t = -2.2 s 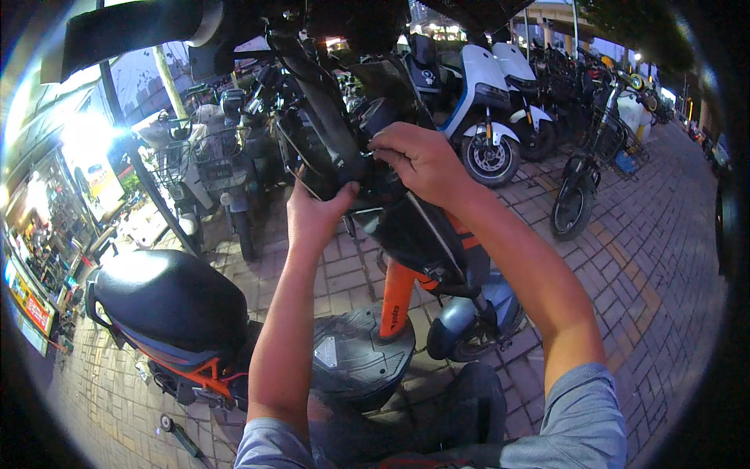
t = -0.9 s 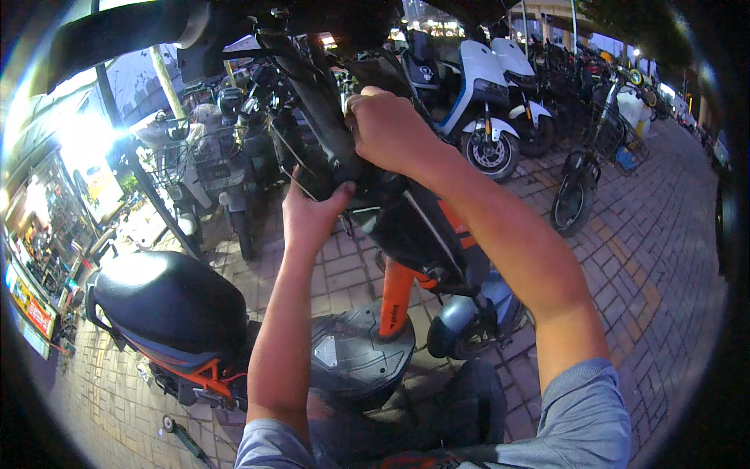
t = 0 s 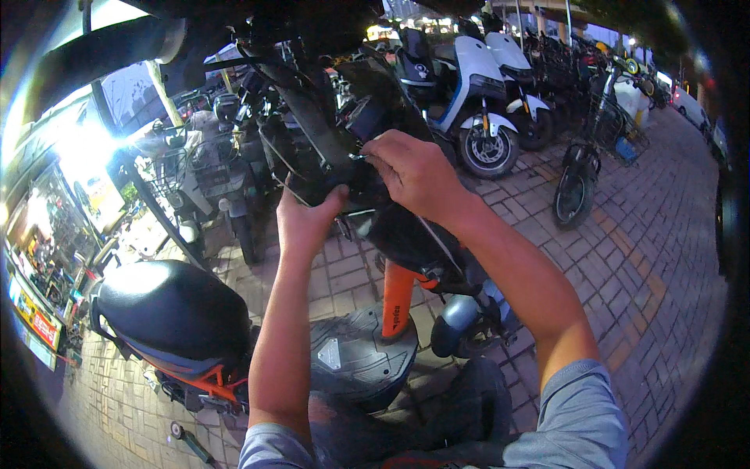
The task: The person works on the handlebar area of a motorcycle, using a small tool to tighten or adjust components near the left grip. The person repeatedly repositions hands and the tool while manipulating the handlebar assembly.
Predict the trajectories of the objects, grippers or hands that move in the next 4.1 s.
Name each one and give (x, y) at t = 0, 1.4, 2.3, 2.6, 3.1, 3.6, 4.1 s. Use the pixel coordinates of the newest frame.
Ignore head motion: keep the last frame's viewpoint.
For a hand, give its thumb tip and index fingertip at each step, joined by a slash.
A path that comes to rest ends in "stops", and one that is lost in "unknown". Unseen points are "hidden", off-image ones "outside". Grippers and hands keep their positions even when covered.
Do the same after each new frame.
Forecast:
small silver hex key: (360, 155) (364, 163) (345, 121) (335, 117) (340, 117) (348, 135) (356, 155)
right hand: (373, 162)/(369, 151) (380, 188)/(374, 177) (358, 131)/(355, 124) (345, 130)/(349, 124) (348, 135)/(351, 125) (345, 137)/(348, 122) (373, 164)/(365, 153)

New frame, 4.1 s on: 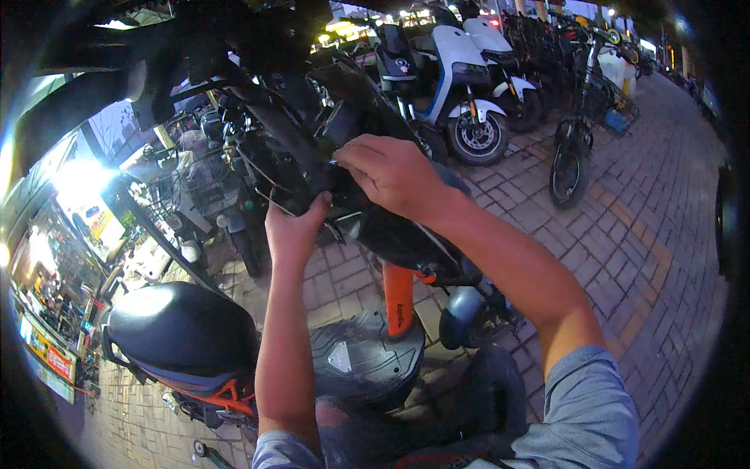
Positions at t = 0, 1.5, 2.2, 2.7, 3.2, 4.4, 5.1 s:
right hand: (353, 167)/(343, 157) (365, 183)/(350, 174) (359, 193)/(349, 183) (367, 193)/(359, 188) (345, 159)/(340, 148) (348, 171)/(345, 160) (362, 191)/(354, 185)

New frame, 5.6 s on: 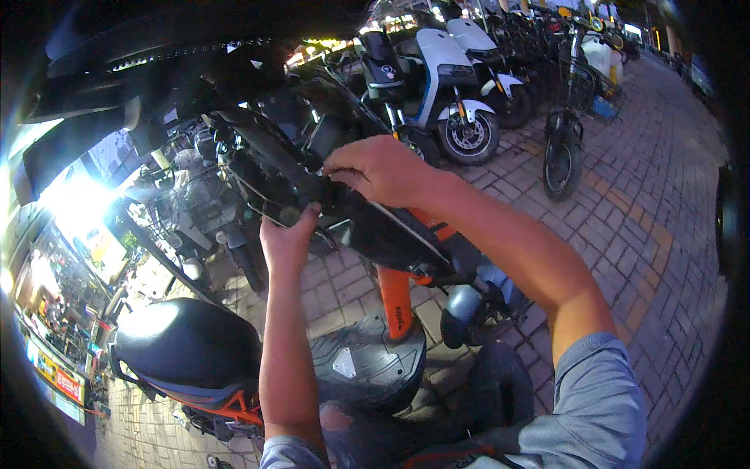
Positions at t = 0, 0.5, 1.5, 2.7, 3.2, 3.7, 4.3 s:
small silver hex key: (322, 171) (311, 157) hidden (327, 178) (330, 183) (327, 176) (326, 178)
right hand: (338, 180)/(332, 172) (322, 164)/(317, 157) (308, 152)/(306, 143) (347, 197)/(339, 189) (346, 201)/(342, 195) (346, 188)/(340, 182) (343, 194)/(335, 187)

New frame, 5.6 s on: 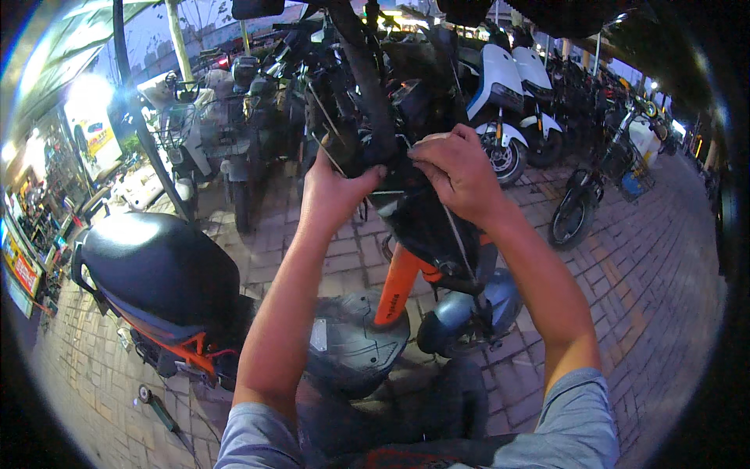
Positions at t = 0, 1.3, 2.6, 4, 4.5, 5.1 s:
small silver hex key: (407, 144) (397, 131) hidden (437, 152) (414, 148) (409, 151)
left hand: (379, 172)/(349, 142) (362, 172)/(351, 151) (359, 175)/(344, 150) (382, 200)/(337, 155) (364, 204)/(320, 159) (299, 203)/(274, 176)
right hand: (422, 168)/(416, 156) (405, 135)/(401, 124) (397, 127)/(394, 118) (455, 175)/(441, 163) (433, 175)/(425, 162) (408, 130)/(400, 121)

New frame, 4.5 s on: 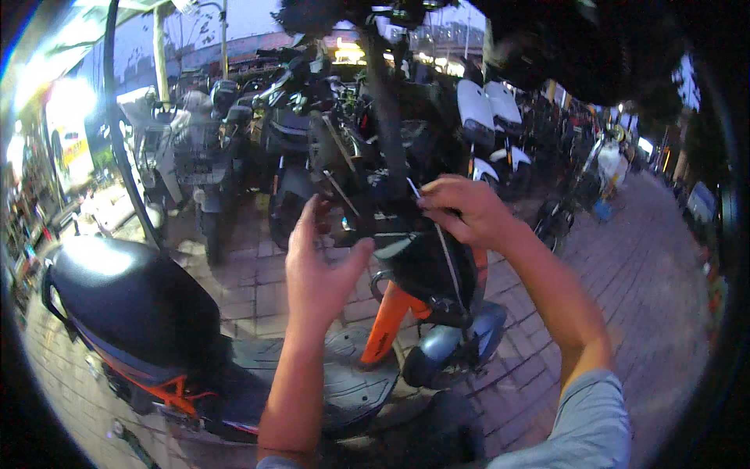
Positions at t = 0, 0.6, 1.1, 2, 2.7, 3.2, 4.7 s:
small silver hex key: (414, 189) (411, 193) (409, 197) (400, 219) (389, 172) (399, 181) (409, 203)
left hand: (365, 246)/(317, 197) (297, 244)/(269, 213) (342, 243)/(312, 216) (362, 227)/(337, 199) (355, 229)/(333, 201) (359, 229)/(333, 203) (365, 228)/(341, 201)
right hand: (431, 216)/(425, 203) (412, 172)/(403, 161) (422, 209)/(420, 195) (414, 230)/(410, 220) (399, 178)/(395, 169) (407, 188)/(404, 185) (421, 207)/(417, 196)

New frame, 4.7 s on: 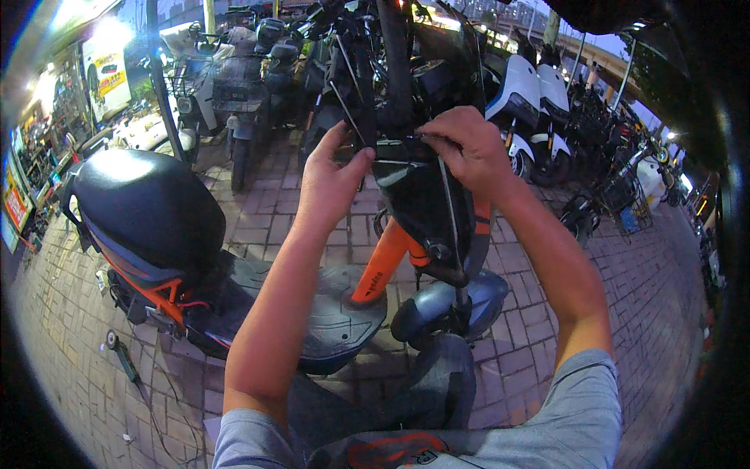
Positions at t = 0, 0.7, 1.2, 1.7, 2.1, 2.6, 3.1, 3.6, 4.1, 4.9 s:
small silver hex key: (417, 134) (415, 111) (416, 109) (419, 140) (418, 147) (420, 150) (419, 111) (420, 126) (413, 138) (420, 143)
left hand: (372, 152)/(355, 126) (374, 151)/(359, 125) (370, 151)/(356, 125) (411, 194)/(400, 169) (411, 168)/(413, 147) (395, 164)/(397, 138) (390, 160)/(393, 140) stops
right hand: (429, 140)/(426, 128) (418, 111)/(420, 97) (420, 114)/(426, 101) (430, 152)/(429, 141) (434, 164)/(429, 152) (429, 155)/(430, 144) (427, 113)/(429, 102) (426, 134)/(431, 124) (431, 160)/(427, 148) (429, 155)/(428, 144)

